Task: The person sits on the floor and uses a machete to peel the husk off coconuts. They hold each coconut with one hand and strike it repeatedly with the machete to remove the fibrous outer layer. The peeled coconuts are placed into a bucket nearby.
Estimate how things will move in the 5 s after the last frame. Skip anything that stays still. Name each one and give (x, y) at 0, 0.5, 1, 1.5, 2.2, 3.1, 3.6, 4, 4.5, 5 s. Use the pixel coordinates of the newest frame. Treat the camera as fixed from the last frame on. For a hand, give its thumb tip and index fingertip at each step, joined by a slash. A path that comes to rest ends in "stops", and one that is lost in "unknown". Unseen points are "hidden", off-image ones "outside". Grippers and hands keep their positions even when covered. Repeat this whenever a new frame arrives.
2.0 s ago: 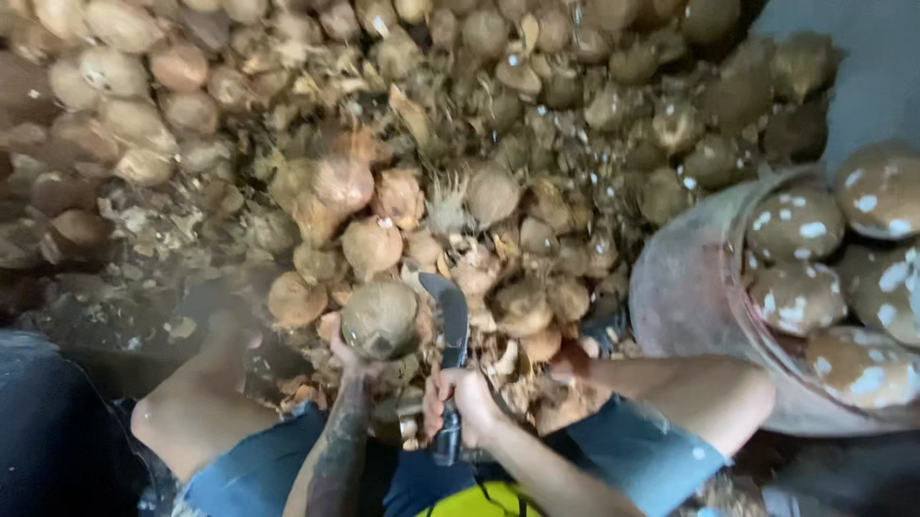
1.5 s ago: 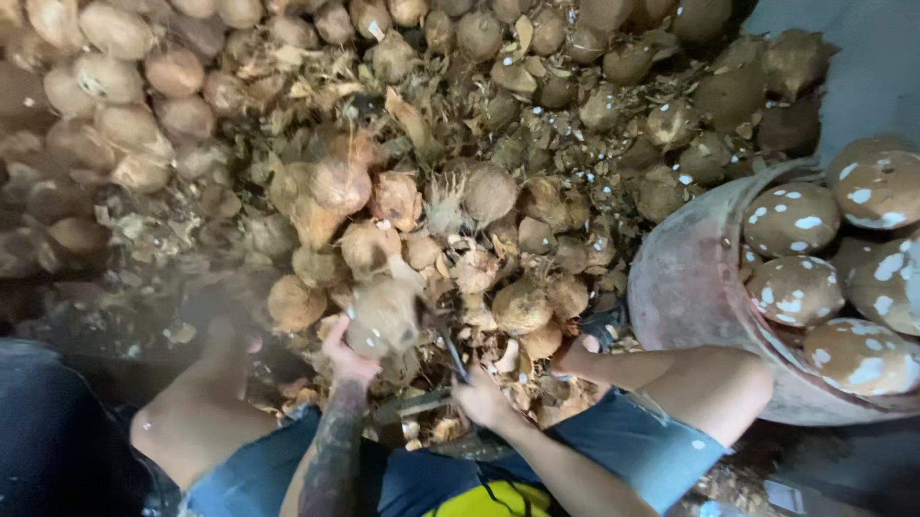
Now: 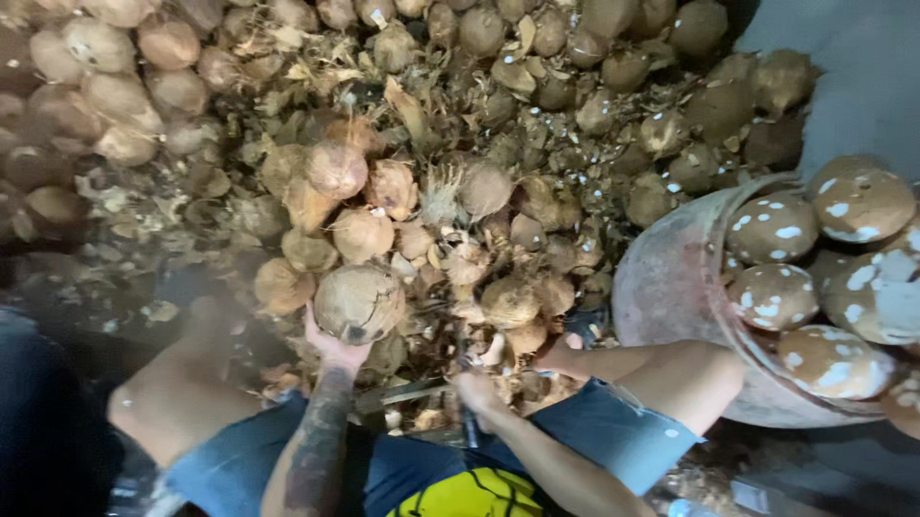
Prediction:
curved machete: (463, 352) (443, 347) (568, 326) (463, 343) (461, 325) (453, 324) (474, 350) (476, 395) (447, 360) (443, 351)
round coconut with white spots: (359, 302) (366, 308) (367, 303) (366, 315) (367, 317) (388, 316) (386, 325) (379, 319) (382, 327) (379, 317)
left hand: (313, 310)/(339, 299) (327, 311)/(347, 300) (321, 309)/(346, 293) (315, 307)/(326, 288) (318, 301)/(355, 292) (355, 313)/(371, 306) (357, 311)/(365, 305) (341, 308)/(362, 301) (335, 316)/(369, 309) (332, 313)/(364, 307)
right hand: (442, 396)/(445, 401) (465, 389)/(452, 389) (470, 411)/(478, 406) (456, 389)/(460, 399) (464, 389)/(471, 417) (445, 395)/(448, 396) (467, 378)/(479, 391) (459, 405)/(462, 391) (444, 401)/(447, 385) (451, 404)/(461, 388)

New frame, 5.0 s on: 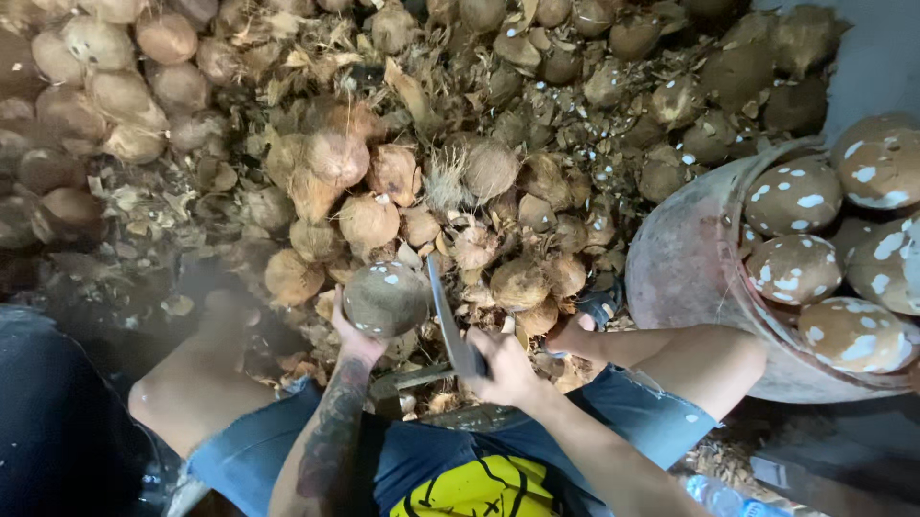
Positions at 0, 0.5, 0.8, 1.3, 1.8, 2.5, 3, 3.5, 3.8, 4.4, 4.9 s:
curved machete: (450, 330) (477, 300) (434, 342) (457, 393) (419, 342) (488, 261) (535, 212) (517, 208) stops
round coconut with white spots: (385, 299) (376, 306) (378, 304) (397, 296) (388, 292) (389, 294) (390, 296) (381, 295) (378, 293) (295, 287) outside
left hand: (338, 296)/(371, 289) (328, 307)/(361, 302) (337, 295)/(368, 288) (360, 289)/(385, 286) (354, 283)/(380, 283) (354, 284)/(377, 289) (357, 281)/(381, 285) (345, 282)/(372, 281) (341, 283)/(368, 280) (244, 297)/(277, 276) outside
right hand: (460, 382)/(469, 366) (475, 356)/(486, 366) (468, 388)/(464, 366) (463, 381)/(466, 369) (460, 384)/(462, 371) (493, 317)/(501, 313) (519, 245)/(534, 245) (513, 247)/(534, 242) (515, 247)/(529, 246) (287, 311)/(297, 249) outside

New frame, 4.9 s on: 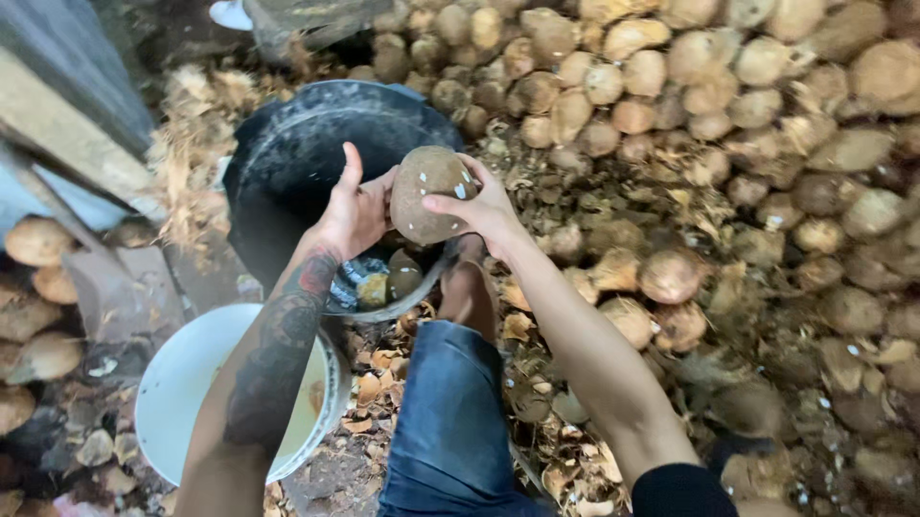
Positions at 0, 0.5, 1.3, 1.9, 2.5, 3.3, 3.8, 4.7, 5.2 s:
curved machete: (726, 452) (726, 452) (726, 452) (726, 452) (726, 452) (726, 452) (731, 470) (757, 507) outside
round coconut with white spots: (431, 194) (361, 228) (357, 265) (359, 258) (359, 258) hidden hidden hidden hidden
fibrous brown coconut: (668, 505) (668, 505) (668, 505) (668, 505) (668, 505) (668, 505) outside (636, 471) (626, 410)
left hand: (351, 147)/(419, 167) (287, 195)/(328, 224) (252, 207)/(306, 223) (254, 217)/(305, 235) (340, 164)/(384, 190) (591, 311)/(587, 312) outside/(658, 485) (633, 501)/(638, 453) (643, 391)/(625, 395)
right hand: (425, 208)/(454, 163) (341, 252)/(368, 206) (361, 274)/(343, 264) (375, 243)/(368, 224) (511, 196)/(506, 179) (743, 491)/(743, 496) (695, 489)/(715, 494) outside outside

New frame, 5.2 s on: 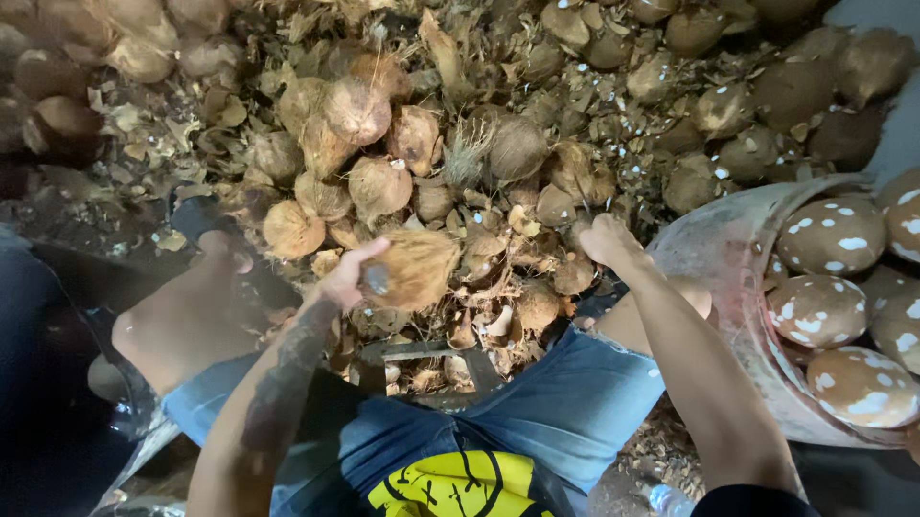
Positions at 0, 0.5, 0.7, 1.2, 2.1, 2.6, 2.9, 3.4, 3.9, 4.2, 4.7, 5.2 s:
curved machete: (582, 208) (579, 192) (582, 107) (498, 175) (422, 287) (450, 309) (449, 300) (451, 149) (456, 169) stops
fibrous brown coconut: (411, 269) (384, 253) (375, 257) (370, 257) (358, 262) (358, 265) (361, 267) (345, 262) (353, 260) (389, 286) (401, 294) (398, 304)
left hand: (401, 247)/(410, 250) (355, 233)/(363, 233) (322, 235)/(372, 232) (335, 238)/(360, 240) (330, 246)/(352, 241) (324, 241)/(347, 238) (315, 245)/(339, 239) (286, 246)/(332, 235) (301, 241)/(357, 244) (351, 238)/(398, 248) (381, 260)/(410, 282) (386, 286)/(411, 305)
right hand: (588, 244)/(593, 251) (587, 223)/(595, 234) (577, 159)/(580, 180) (490, 273)/(486, 279) (445, 328)/(446, 326) (455, 338)/(454, 342) (459, 333)/(465, 343) (455, 205)/(477, 172) (429, 228)/(428, 218) (392, 318)/(398, 316) (360, 368)/(387, 347) (414, 247)/(417, 291)

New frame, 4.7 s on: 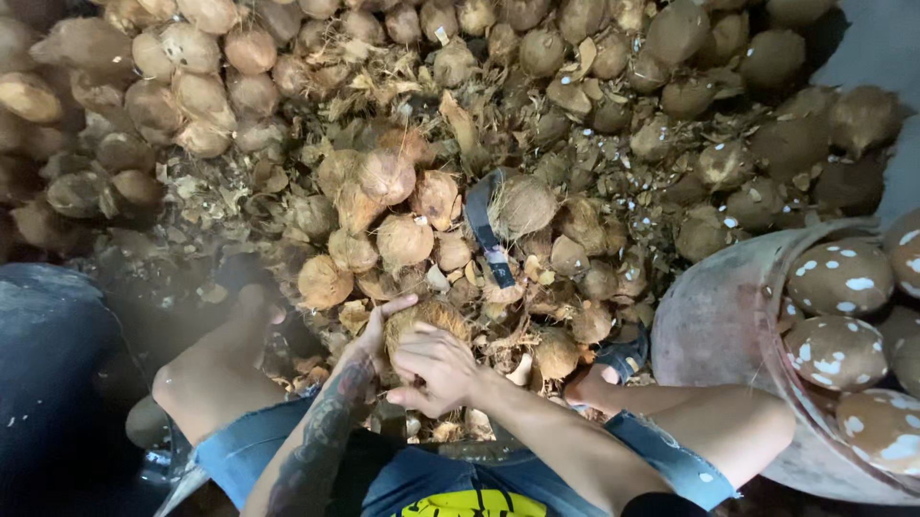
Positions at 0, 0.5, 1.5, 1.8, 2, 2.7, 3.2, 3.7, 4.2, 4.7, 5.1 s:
fibrous brown coconut: (425, 337) (424, 345) (425, 317) (421, 355) (458, 338) (455, 332) (436, 355) (425, 326) (443, 346) (456, 340) (450, 355)
tuft of coconut husk fibre: hidden hidden (476, 310) (475, 320) (505, 273) (488, 310) (476, 335) (610, 273) (545, 295) (499, 310) (542, 301)
left hand: (407, 308)/(433, 329) (412, 330)/(435, 350) (429, 323)/(453, 324) (451, 339)/(484, 312) (394, 400)/(461, 354) (430, 305)/(452, 315) (454, 328)/(469, 315) (392, 311)/(435, 309) (429, 320)/(449, 329) (436, 322)/(458, 325) (460, 352)/(465, 323)
right hand: (388, 405)/(413, 388) (439, 291)/(441, 333) (546, 249)/(514, 306) (552, 240)/(513, 306) (606, 214)/(558, 261) (421, 322)/(430, 325) (496, 257)/(489, 321) (659, 244)/(629, 259) (445, 339)/(442, 340) (487, 303)/(486, 306) (461, 353)/(461, 350)

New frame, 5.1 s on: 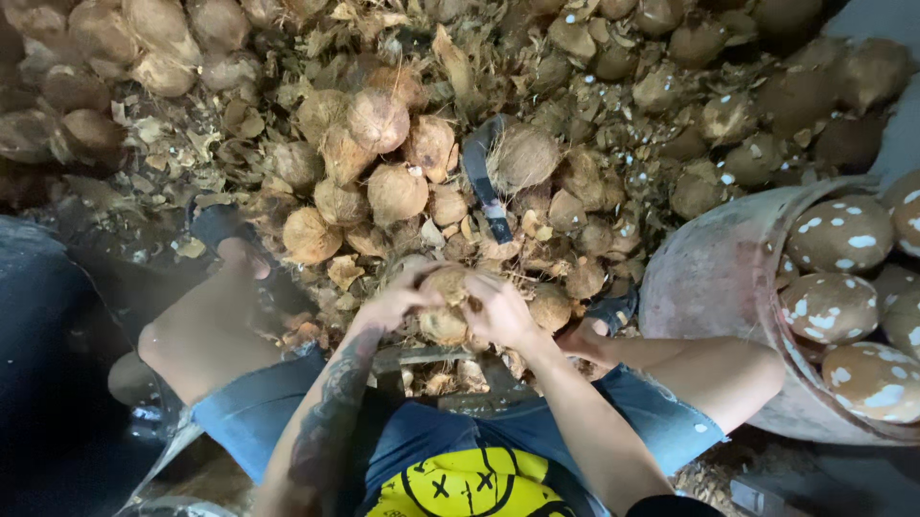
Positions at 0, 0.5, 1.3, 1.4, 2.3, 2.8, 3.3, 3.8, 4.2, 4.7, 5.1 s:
curved machete: (480, 175) (480, 175) (480, 175) (480, 175) (476, 166) (491, 251) (526, 270) (467, 309) (496, 282) (467, 311) (483, 320)
fibrous brown coconut: (447, 304) (445, 315) (418, 281) (416, 273) (408, 266) (422, 288) (406, 281) (388, 274) (388, 286) (389, 281) (388, 276)
tuft of coconut husk fibre: (541, 249) (592, 239) (529, 44) (484, 37) hidden hidden hidden hidden hidden hidden hidden
left hand: (458, 301)/(461, 272) (438, 308)/(454, 291) (397, 275)/(413, 266) (395, 270)/(415, 263) (376, 257)/(404, 248) (404, 270)/(421, 254) (379, 248)/(400, 253) (362, 260)/(381, 258) (352, 257)/(375, 255) (359, 261)/(386, 258) (356, 259)/(384, 259)
right hand: (459, 302)/(459, 299) (612, 251)/(611, 254) (516, 46)/(529, 32) (487, 56)/(492, 45) (470, 215)/(494, 209) (465, 282)/(474, 297) (468, 319)/(476, 326) (450, 369)/(460, 380) (466, 363)/(472, 368) (456, 377)/(473, 402) (450, 369)/(452, 365)

